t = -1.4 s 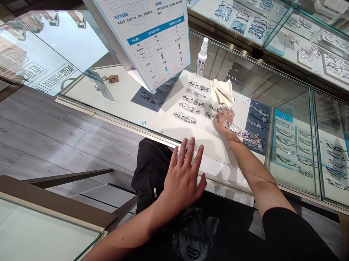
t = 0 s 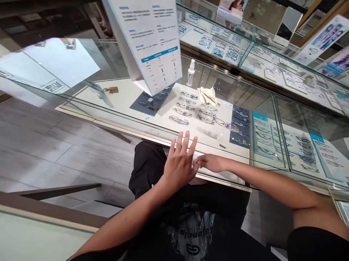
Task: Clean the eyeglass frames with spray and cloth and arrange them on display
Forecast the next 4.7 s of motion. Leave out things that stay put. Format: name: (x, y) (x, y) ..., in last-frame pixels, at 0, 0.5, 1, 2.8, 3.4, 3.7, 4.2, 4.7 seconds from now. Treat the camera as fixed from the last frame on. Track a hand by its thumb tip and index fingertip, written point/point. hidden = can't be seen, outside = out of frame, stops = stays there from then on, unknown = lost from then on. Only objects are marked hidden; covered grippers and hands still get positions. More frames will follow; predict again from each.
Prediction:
white drawer with glass front: (218, 176) (218, 176) (218, 176) (213, 173) (216, 164) (215, 157) stops
white drawer with glass front: (130, 131) (130, 131) (130, 131) (130, 131) (130, 131) (142, 136) stops
pinkish thin-rimmed eyeglasses: (222, 123) (223, 124) (210, 161) hidden hidden hidden hidden hidden
left hand: (194, 161)/(197, 138) (195, 163)/(197, 141) (193, 162)/(195, 139) (205, 176)/(204, 142) (194, 153)/(186, 132) (154, 140)/(136, 131) (162, 142)/(159, 145) (161, 142)/(159, 147)
right hand: (198, 163)/(197, 170) (224, 133)/(223, 130) (224, 176)/(213, 164) (198, 160)/(195, 161) (225, 164)/(227, 140) (226, 155)/(230, 134) (227, 150)/(230, 132) (228, 151)/(230, 132)

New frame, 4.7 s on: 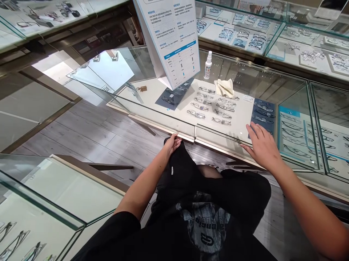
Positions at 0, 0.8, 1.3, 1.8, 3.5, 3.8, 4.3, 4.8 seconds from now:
white drawer with glass front: (162, 128) (162, 132) (162, 132) (161, 136) (155, 139) stops
bunch of black eyeglass frames: (170, 99) (170, 99) (170, 99) (170, 99) (165, 95) (166, 96) (165, 98) (154, 118)
left hand: (179, 133)/(177, 137) (183, 142)/(184, 141) (184, 139)/(179, 147) (163, 146)/(160, 143) (148, 138)/(137, 153) (149, 139)/(142, 153) (148, 138)/(138, 153) (147, 137)/(135, 152)
right hand: (243, 143)/(247, 124) (217, 128)/(218, 116) (220, 114)/(226, 115) (222, 111)/(228, 114) (169, 101)/(171, 99) (170, 100)/(172, 100) (170, 101)/(170, 103) (161, 118)/(164, 120)

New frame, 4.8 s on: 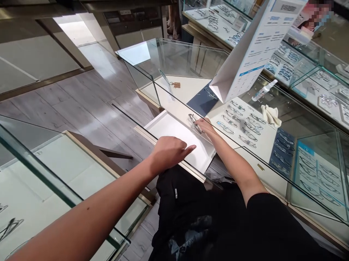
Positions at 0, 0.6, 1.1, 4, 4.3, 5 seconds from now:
bunch of black eyeglass frames: (196, 124) (244, 174) (255, 127) stops
right hand: (195, 123)/(197, 125) (243, 179)/(246, 180) (257, 130)/(257, 132) unknown

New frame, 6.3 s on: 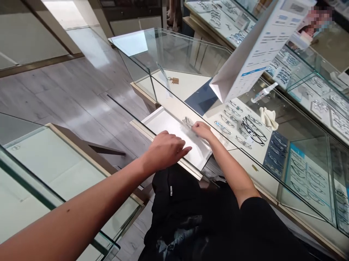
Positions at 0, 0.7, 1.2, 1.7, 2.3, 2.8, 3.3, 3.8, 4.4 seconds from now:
cream cleaning cloth: (268, 118) (268, 118) (268, 118) (268, 118) (268, 118) (268, 118) (270, 114) (270, 100) (267, 104)
bunch of thin dark metal eyeglass frames: (189, 124) (257, 192) (266, 123) (262, 116) (255, 119) stops
right hand: (191, 130)/(194, 131) (274, 201)/(281, 205) (261, 120)/(269, 123) (262, 115)/(266, 117) (259, 123)/(262, 126) (257, 125)/(259, 124) (269, 110)/(267, 118) (274, 105)/(270, 104) (283, 130)/(282, 125)

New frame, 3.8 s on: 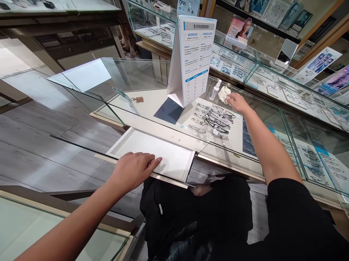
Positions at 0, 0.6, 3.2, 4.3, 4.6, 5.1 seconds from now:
bunch of light wire eyeglass frames: (198, 126) (198, 126) (187, 139) (251, 145) (244, 135) (242, 139)
left hand: (161, 158)/(147, 170) (160, 162)/(149, 170) (189, 142)/(184, 140) (260, 147)/(251, 141) (253, 135)/(246, 135) (249, 139)/(244, 140)
right hand: (228, 97)/(227, 97) (247, 115)/(245, 111) (247, 112)/(250, 110) (276, 122)/(274, 122) stops

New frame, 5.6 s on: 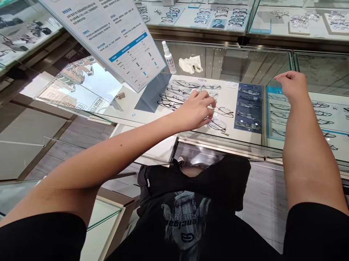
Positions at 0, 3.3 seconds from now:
left hand: (211, 118)/(209, 121) (170, 117)/(170, 117)
right hand: (278, 81)/(275, 80) (260, 79)/(273, 74)

